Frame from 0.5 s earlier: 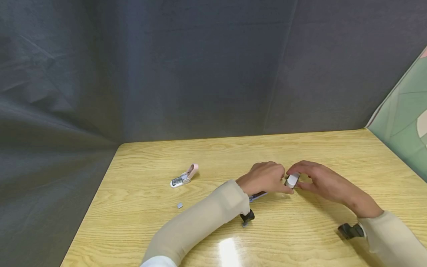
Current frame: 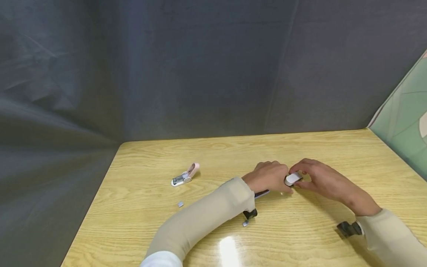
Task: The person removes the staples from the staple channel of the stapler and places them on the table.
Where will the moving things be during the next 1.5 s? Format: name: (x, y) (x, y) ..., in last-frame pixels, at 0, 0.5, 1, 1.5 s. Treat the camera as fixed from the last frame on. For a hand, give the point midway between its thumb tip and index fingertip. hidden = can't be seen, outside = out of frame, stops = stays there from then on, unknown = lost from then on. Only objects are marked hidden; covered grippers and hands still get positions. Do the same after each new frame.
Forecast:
left hand: (292, 190) (287, 184) stops

